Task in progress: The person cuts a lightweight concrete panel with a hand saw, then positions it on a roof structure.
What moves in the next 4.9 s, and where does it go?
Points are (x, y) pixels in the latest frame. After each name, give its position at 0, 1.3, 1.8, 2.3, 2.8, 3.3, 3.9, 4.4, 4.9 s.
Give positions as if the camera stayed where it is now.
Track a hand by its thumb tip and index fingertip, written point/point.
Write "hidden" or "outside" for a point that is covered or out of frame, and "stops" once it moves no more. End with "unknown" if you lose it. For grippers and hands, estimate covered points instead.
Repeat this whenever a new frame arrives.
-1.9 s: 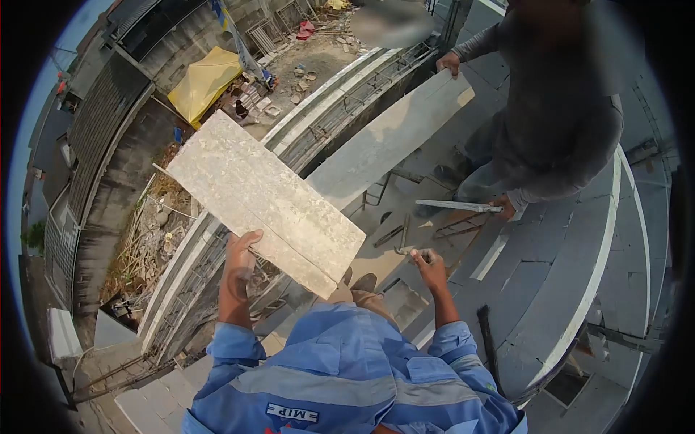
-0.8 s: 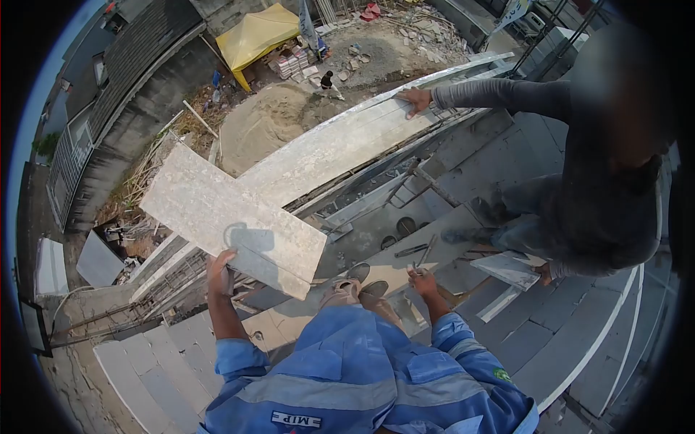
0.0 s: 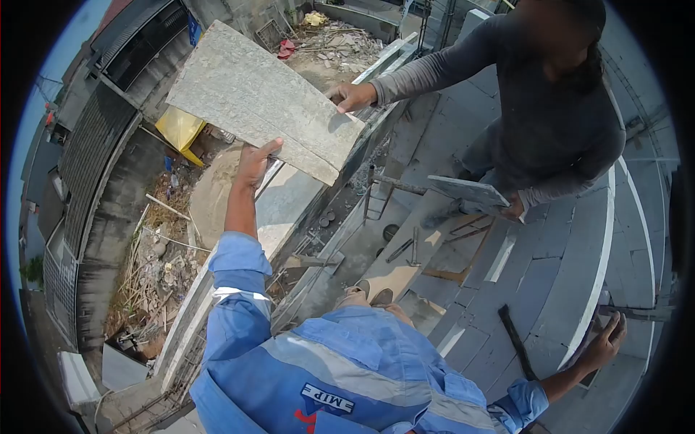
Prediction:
short rectangular weathered panel: (266, 102) (324, 154) stops
small metal pliers: (610, 322) (590, 335) stops
left hand: (279, 142)/(276, 135) (323, 286)/(318, 285) (324, 276)/(321, 276) (324, 282)/(321, 282) (332, 280)/(328, 279) stops
right hand: (615, 315)/(621, 313) (578, 322)/(585, 329) stops

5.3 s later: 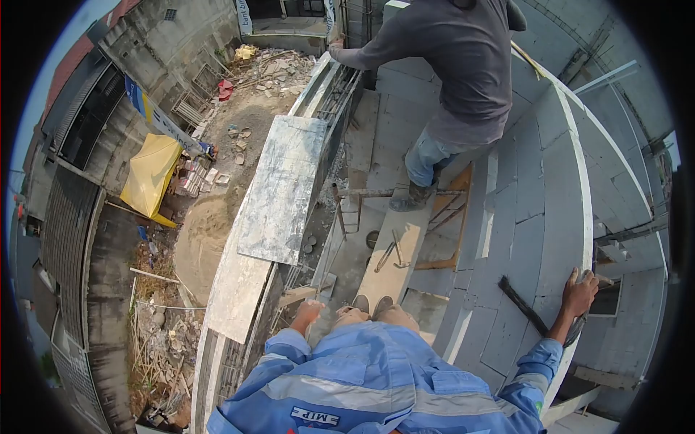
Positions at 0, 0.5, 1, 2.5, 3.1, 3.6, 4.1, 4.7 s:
small metal pliers: (594, 278) (596, 281) hidden hidden (536, 233) (383, 265) (320, 309) (315, 364)
left hand: (323, 305)/(319, 305) (325, 305)/(322, 306) (326, 305)/(323, 307) (327, 304)/(324, 305) (327, 316)/(323, 318) (340, 341)/(336, 340) (352, 393)/(353, 391) (316, 411)/(317, 409)

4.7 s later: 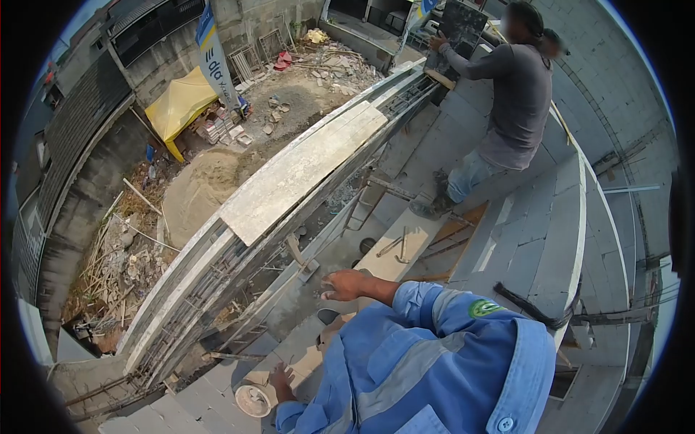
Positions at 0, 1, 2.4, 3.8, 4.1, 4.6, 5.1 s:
left hand: (280, 362)/(279, 362) (323, 379)/(325, 380) outside outside outside outside outside
right hand: (325, 299)/(326, 286) (355, 263)/(360, 261) (240, 401)/(239, 391) (236, 388)/(237, 378) (230, 379)/(229, 368) (264, 347)/(263, 343) (296, 324)/(296, 322)

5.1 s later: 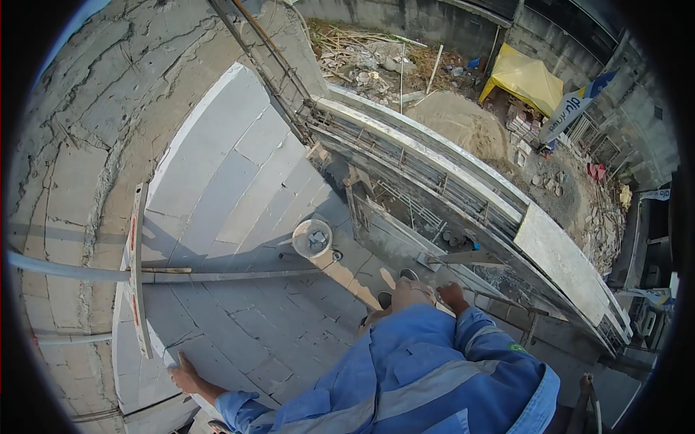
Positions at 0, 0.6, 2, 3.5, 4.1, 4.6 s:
left hand: (179, 354)/(171, 371) (180, 355)/(169, 369) (297, 227)/(291, 228) (387, 267)/(379, 263) (426, 283)/(419, 278) (438, 255)/(433, 254)
right hand: (436, 293)/(437, 291) (450, 271)/(452, 268) (435, 301)/(438, 305) (459, 354)/(454, 359) (464, 378)/(456, 380) (444, 371)/(435, 373)

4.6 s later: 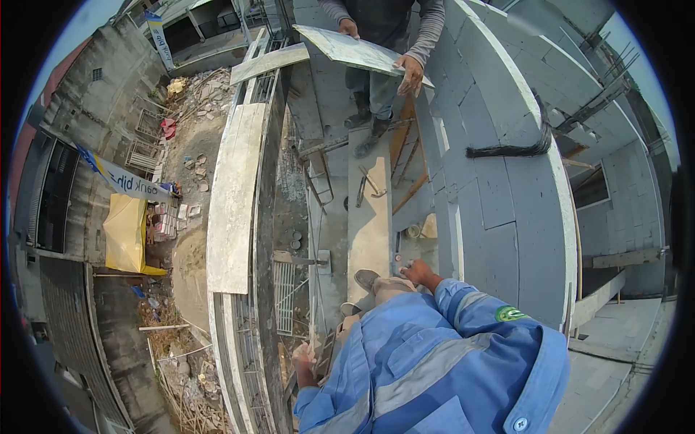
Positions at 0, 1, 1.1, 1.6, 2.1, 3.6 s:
hand saw with orange handle: hidden (551, 395) (551, 395) (555, 382) (556, 385) (326, 124)
left hand: (305, 345)/(308, 346) (238, 317)/(234, 318) (237, 317)/(231, 320) (257, 318)/(253, 323) (258, 320)/(254, 323) (294, 366)/(291, 368)
right hand: (398, 271)/(406, 269) (480, 311)/(481, 311) (507, 319)/(510, 318) (548, 377)/(566, 377) (554, 380)/(565, 380) (398, 277)/(405, 261)

